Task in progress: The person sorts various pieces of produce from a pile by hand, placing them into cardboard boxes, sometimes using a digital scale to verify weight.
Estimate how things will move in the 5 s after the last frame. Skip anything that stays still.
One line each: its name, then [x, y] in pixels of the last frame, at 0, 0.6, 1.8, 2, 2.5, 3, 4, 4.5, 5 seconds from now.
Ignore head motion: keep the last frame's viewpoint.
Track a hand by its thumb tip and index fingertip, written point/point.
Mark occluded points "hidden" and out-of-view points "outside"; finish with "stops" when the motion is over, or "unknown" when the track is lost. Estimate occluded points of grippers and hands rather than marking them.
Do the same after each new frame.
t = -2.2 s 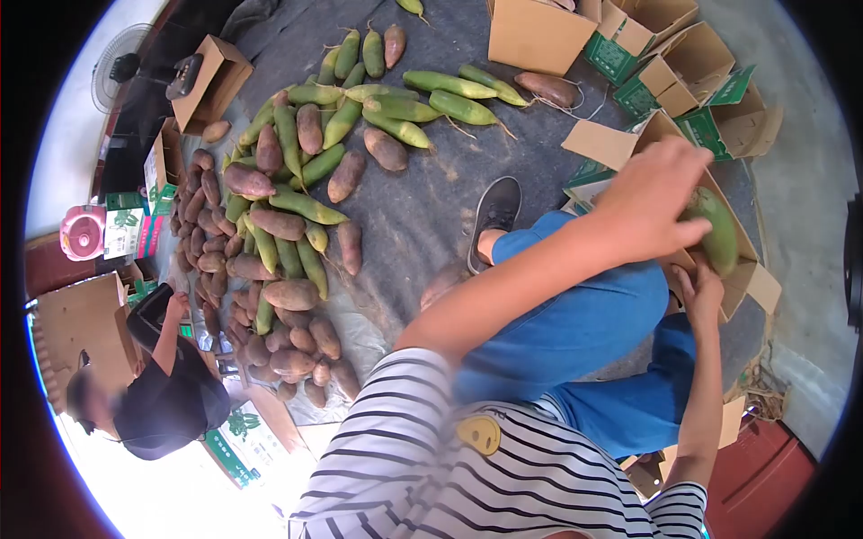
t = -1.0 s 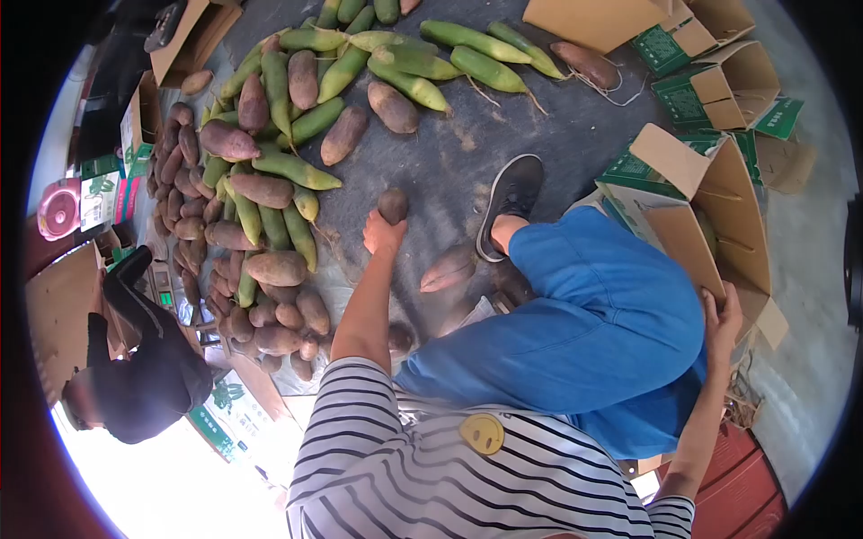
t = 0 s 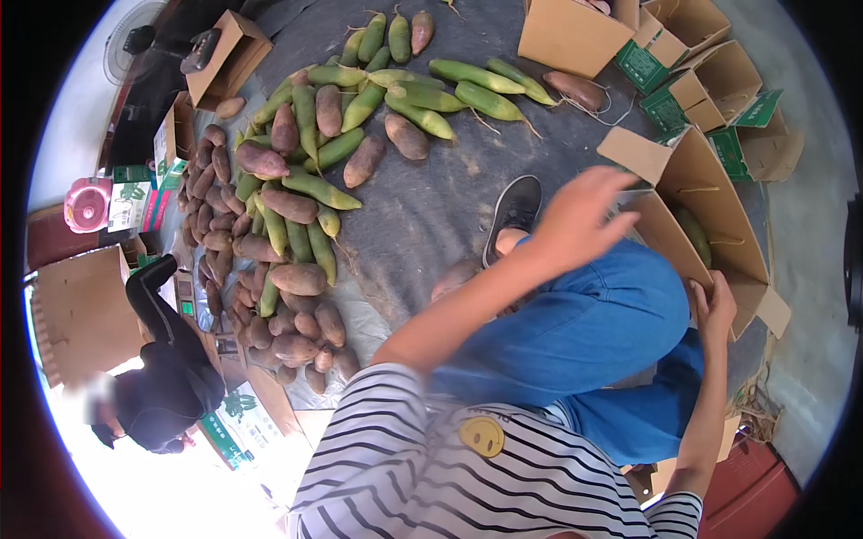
large reddish sweet potato: [454, 279] [454, 279] [454, 279] [454, 279] [465, 277] [459, 257] [671, 192] stops
brownish sweet potato: [364, 160] [364, 160] [364, 160] [364, 160] [364, 160] [364, 160] [364, 160] [366, 158] [390, 177]
left hand: [630, 219]/[632, 177] [414, 240]/[374, 223] [415, 196]/[376, 166] [436, 235]/[421, 218] [465, 298]/[453, 259] [468, 256]/[452, 241] [523, 181]/[515, 170] [370, 181]/[344, 163] [389, 183]/[367, 171]

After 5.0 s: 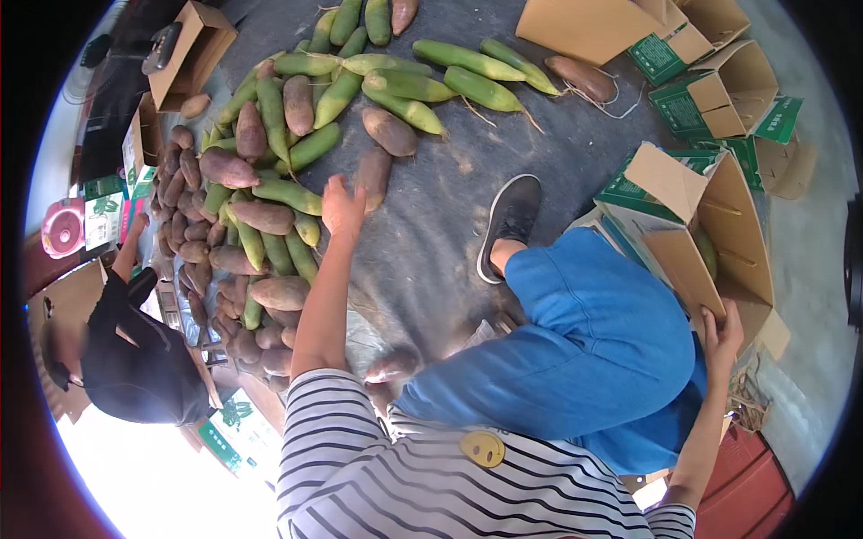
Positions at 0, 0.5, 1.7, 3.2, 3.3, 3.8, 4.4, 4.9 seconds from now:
brownish sweet potato: [372, 178] [388, 197] [705, 281] [705, 281] [705, 281] [705, 281] hidden hidden
dark brown sweet potato: [390, 131] [390, 131] [390, 131] [408, 178] [429, 204] [736, 251] [716, 271] [716, 271]
left hand: [371, 190]/[345, 176] [404, 201]/[381, 206] [564, 263]/[558, 233] [407, 175]/[415, 182] [426, 213]/[434, 215] [750, 338]/[779, 261] [518, 308]/[520, 278] [520, 318]/[519, 284]
right hand: [708, 310]/[716, 304] [708, 310]/[717, 306] [706, 317]/[720, 310] [707, 313]/[718, 306] [707, 314]/[719, 308] [714, 329]/[728, 320] [713, 327]/[724, 316] unknown

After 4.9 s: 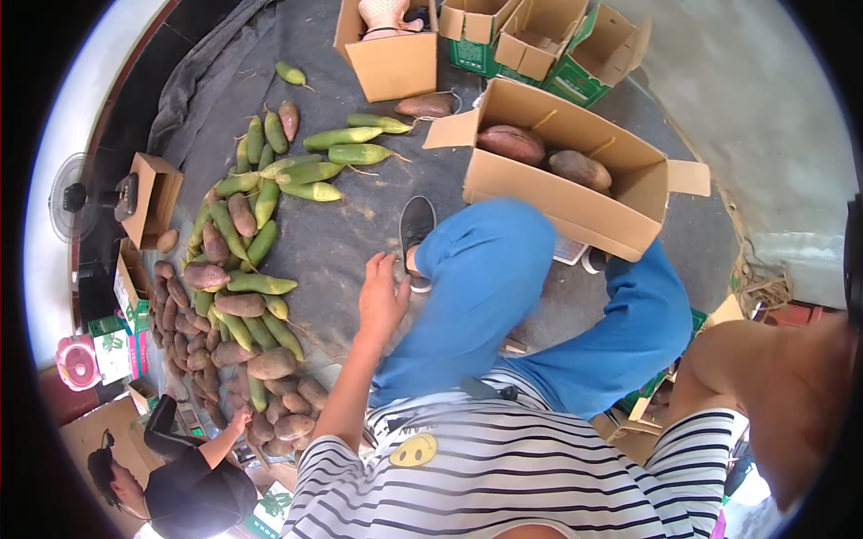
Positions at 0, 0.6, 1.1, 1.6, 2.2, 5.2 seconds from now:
left hand: [405, 280]/[392, 256] [335, 284]/[290, 258] [366, 281]/[344, 253] [381, 288]/[361, 257] [395, 287]/[378, 255] unknown

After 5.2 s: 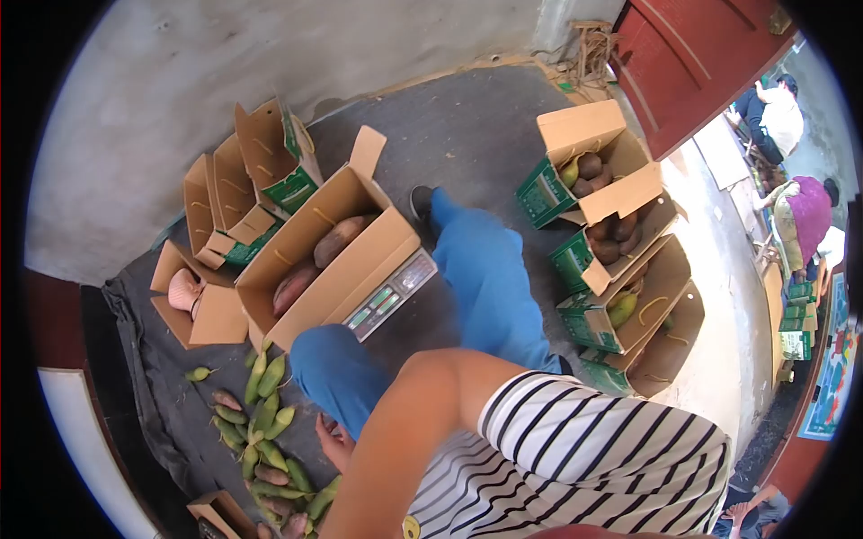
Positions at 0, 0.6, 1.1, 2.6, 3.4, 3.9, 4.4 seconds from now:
long brown sweet potato: [324, 522] [324, 522] [324, 522] [327, 519] [245, 413] [312, 430] hidden

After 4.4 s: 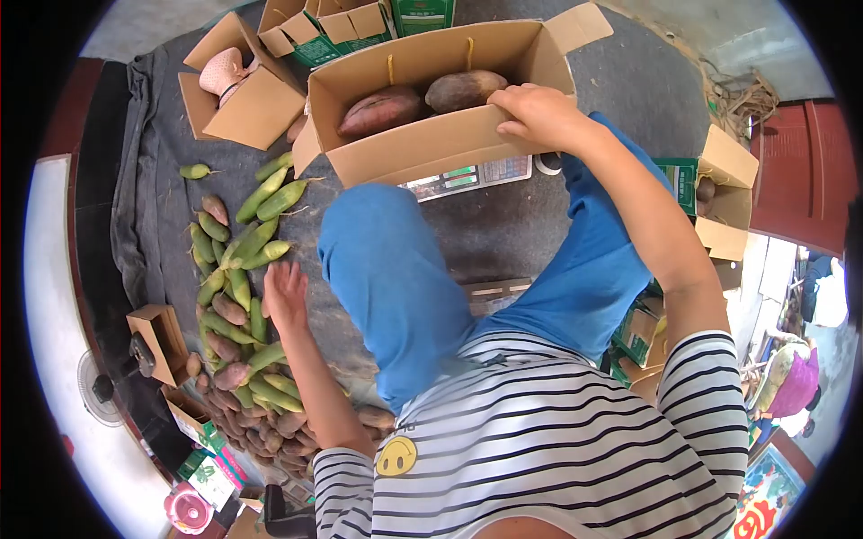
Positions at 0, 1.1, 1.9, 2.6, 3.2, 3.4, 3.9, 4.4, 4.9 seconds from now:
left hand: [266, 269]/[278, 263] [405, 140]/[380, 117] [408, 75]/[385, 52] [352, 79]/[332, 63] [367, 86]/[351, 66] [369, 85]/[352, 63] [374, 84]/[354, 59] [371, 85]/[352, 55] [357, 83]/[338, 58]
right hand: [505, 127]/[499, 107] [512, 131]/[508, 103] [503, 116]/[505, 105] [481, 112]/[485, 96] [466, 123]/[469, 107] [354, 439]/[342, 387] outside/[346, 533] outside/[367, 530] outside/[382, 523]

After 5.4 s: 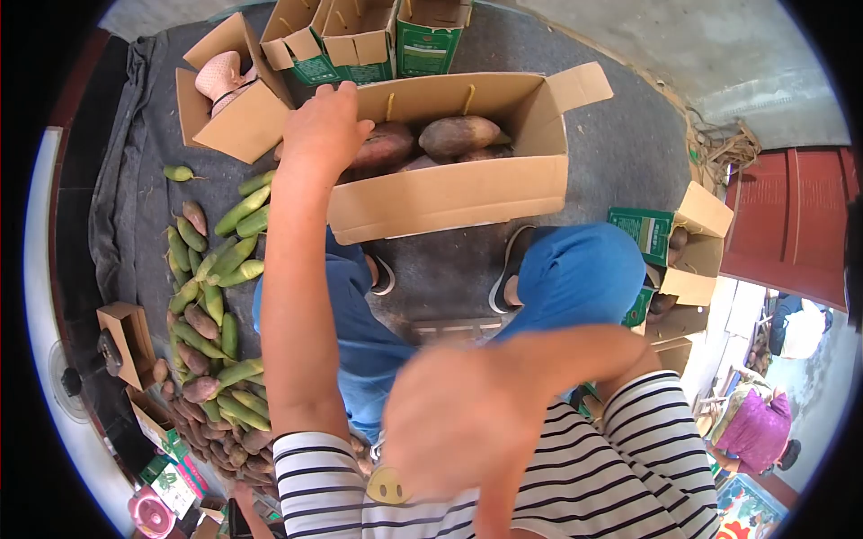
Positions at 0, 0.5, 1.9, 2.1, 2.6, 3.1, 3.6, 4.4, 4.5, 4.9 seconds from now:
large reddish sweet potato: [383, 147] [383, 147] [383, 147] [383, 147] [383, 147] [383, 147] [377, 158] [359, 156] stops
dark brown sweet potato: [461, 136] [446, 142] [229, 216] [230, 246] [201, 233] stops
left hand: [362, 124]/[345, 94] [352, 119]/[332, 95] [200, 48]/[143, 55] [191, 53]/[139, 62] [252, 42]/[223, 38] [306, 21]/[264, 15] [270, 24]/[236, 20] [318, 30]/[277, 18] [320, 34]/[283, 18] [348, 81]/[313, 59]
right hand: [467, 511]/[428, 456] [447, 150]/[422, 120] [188, 220]/[186, 178] [215, 222]/[201, 191] [486, 154]/[478, 131] [418, 142]/[407, 127] [358, 151]/[357, 137] [499, 164]/[481, 113] [503, 192]/[480, 148] [541, 146]/[541, 131]

